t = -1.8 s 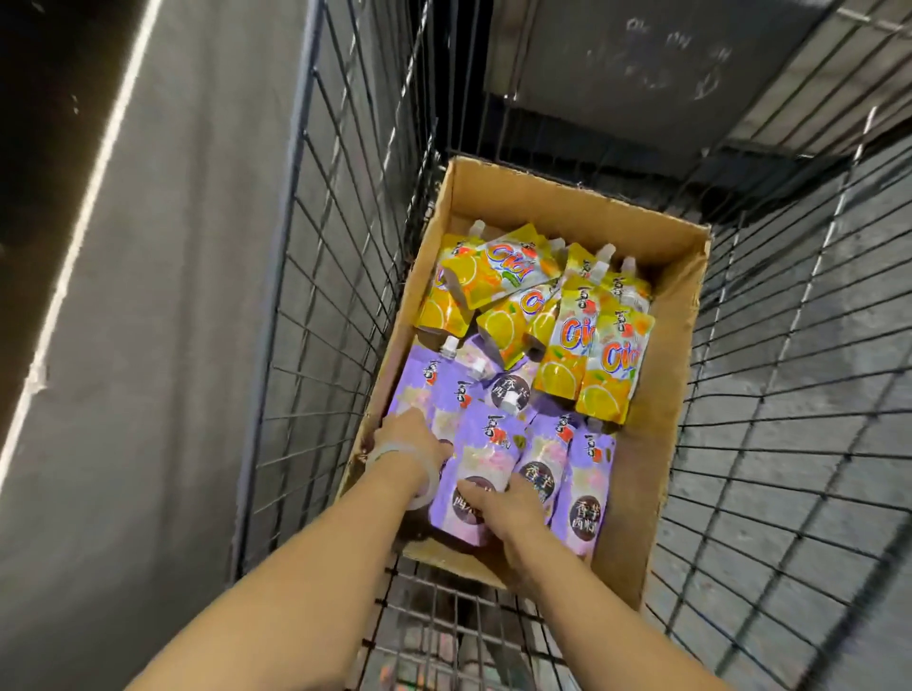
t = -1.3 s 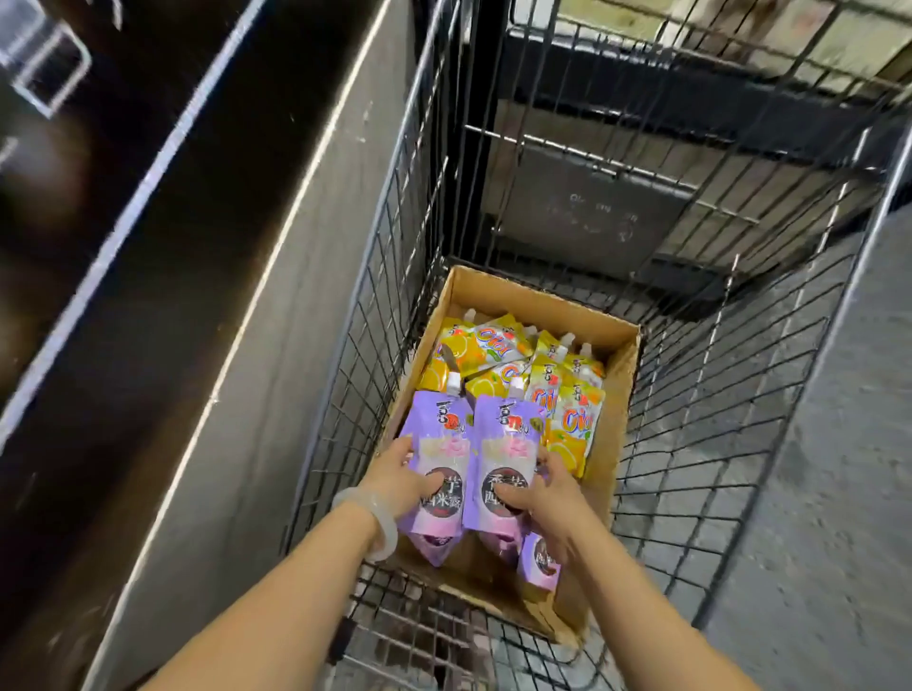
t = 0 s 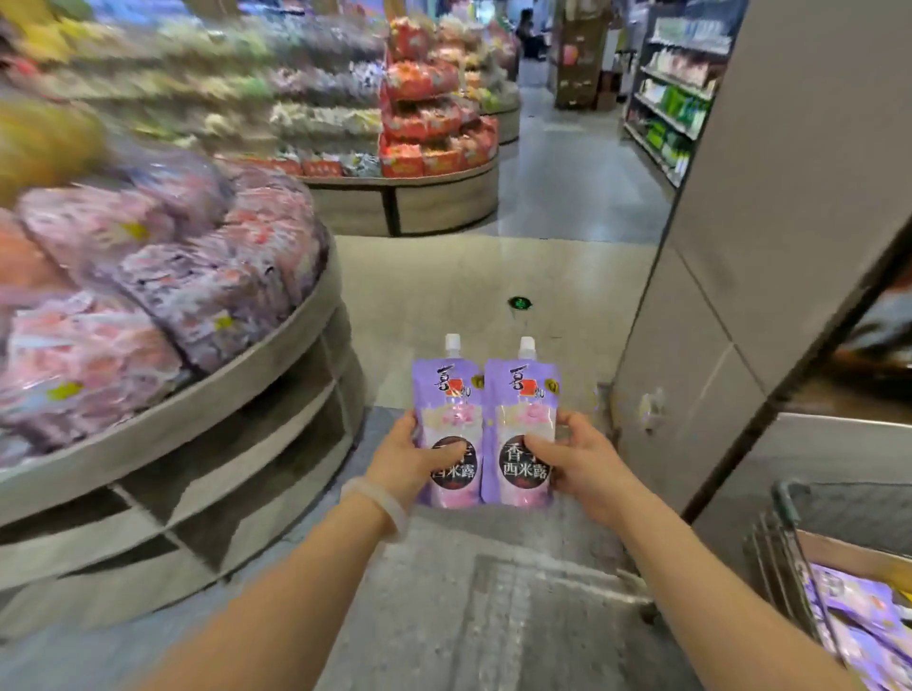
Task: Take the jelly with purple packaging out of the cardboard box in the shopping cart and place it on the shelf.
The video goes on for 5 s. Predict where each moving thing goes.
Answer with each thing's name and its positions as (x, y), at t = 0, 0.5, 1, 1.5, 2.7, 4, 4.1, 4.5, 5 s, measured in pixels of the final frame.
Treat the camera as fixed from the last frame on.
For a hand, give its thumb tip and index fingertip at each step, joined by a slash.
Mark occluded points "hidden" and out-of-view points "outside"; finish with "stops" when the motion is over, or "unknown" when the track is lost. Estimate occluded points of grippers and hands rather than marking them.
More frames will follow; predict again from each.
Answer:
purple jelly pouch: (450, 432) outside outside outside outside outside outside outside hidden
purple jelly pouch: (520, 432) outside outside outside outside outside outside outside hidden
left hand: (463, 454)/(453, 417) outside outside outside outside outside outside outside outside
right hand: (522, 441)/(532, 420) outside outside outside outside outside outside outside outside

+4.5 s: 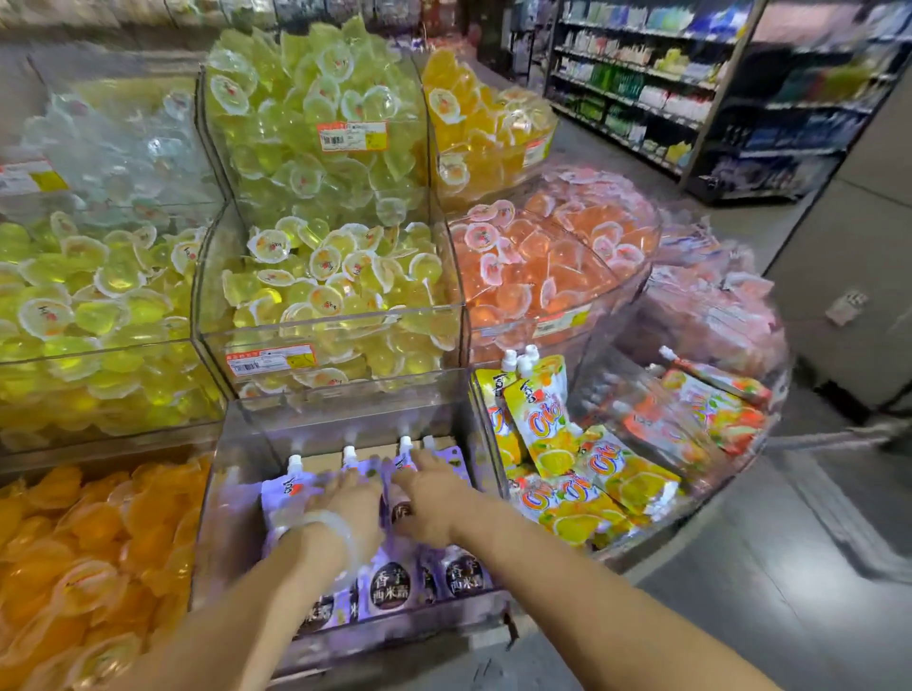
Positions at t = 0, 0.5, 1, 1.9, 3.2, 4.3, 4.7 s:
left hand: (375, 520)/(378, 467) (761, 503)/(733, 422) outside outside outside outside outside
right hand: (395, 520)/(400, 479) (793, 474)/(799, 431) outside outside outside outside outside

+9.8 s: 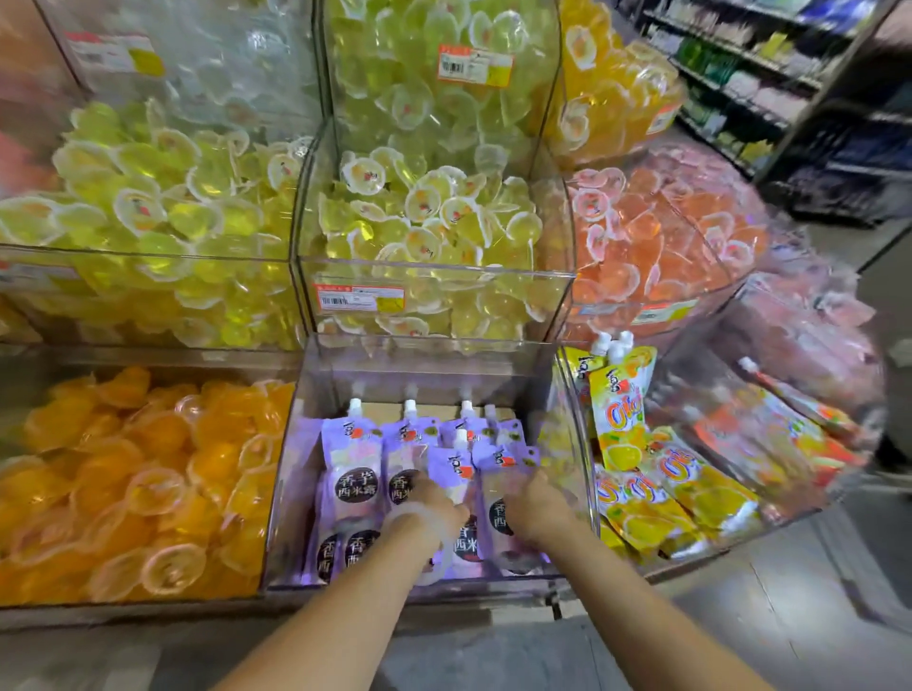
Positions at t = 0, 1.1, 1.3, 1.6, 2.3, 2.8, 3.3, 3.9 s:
purple jelly pouch: (510, 506) (540, 515) (540, 515) (540, 515) hidden hidden hidden hidden
left hand: (461, 498)/(420, 485) (514, 464)/(503, 379) (624, 464)/(608, 382) (889, 573)/(870, 475) outside outside outside outside
right hand: (521, 490)/(537, 472) (529, 461)/(532, 402) (639, 463)/(648, 398) (889, 564)/(902, 497) outside outside outside outside

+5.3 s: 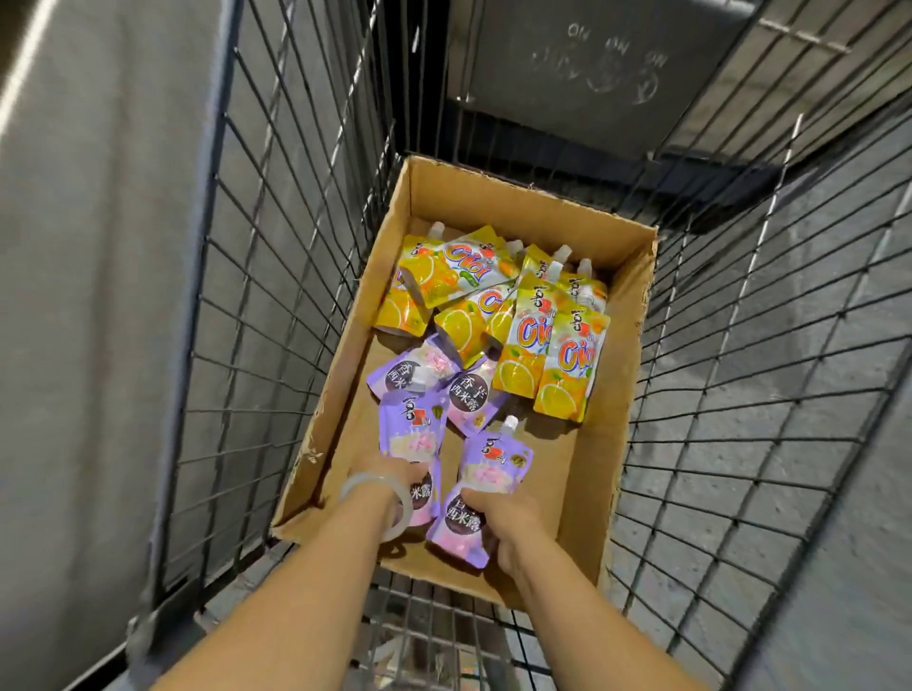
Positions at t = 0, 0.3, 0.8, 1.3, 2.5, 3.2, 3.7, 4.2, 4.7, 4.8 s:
purple jelly pouch: (412, 453) (394, 449) hidden hidden hidden hidden hidden hidden hidden hidden
purple jelly pouch: (480, 494) (481, 469) outside hidden hidden hidden hidden hidden hidden hidden
left hand: (427, 459)/(407, 467) (409, 478)/(402, 451) unknown
right hand: (460, 498)/(473, 492) (463, 496)/(467, 462) outside unknown

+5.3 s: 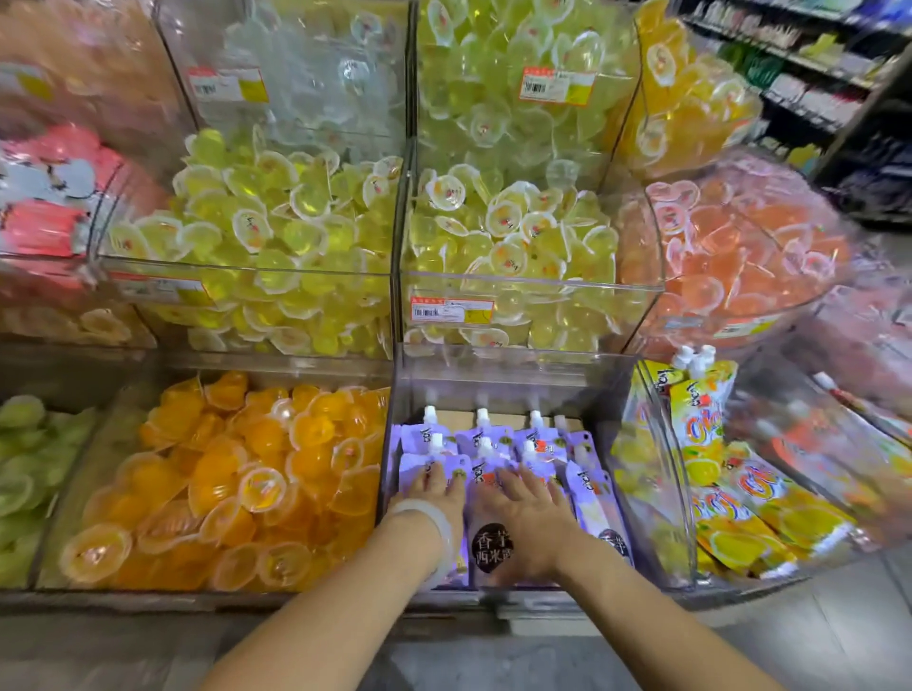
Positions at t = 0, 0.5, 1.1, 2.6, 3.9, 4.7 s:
left hand: (436, 535)/(454, 465) (445, 538)/(451, 463) (873, 527)/(884, 453) outside outside outside
right hand: (486, 566)/(477, 474) (492, 533)/(499, 465) (877, 524)/(891, 464) outside outside outside

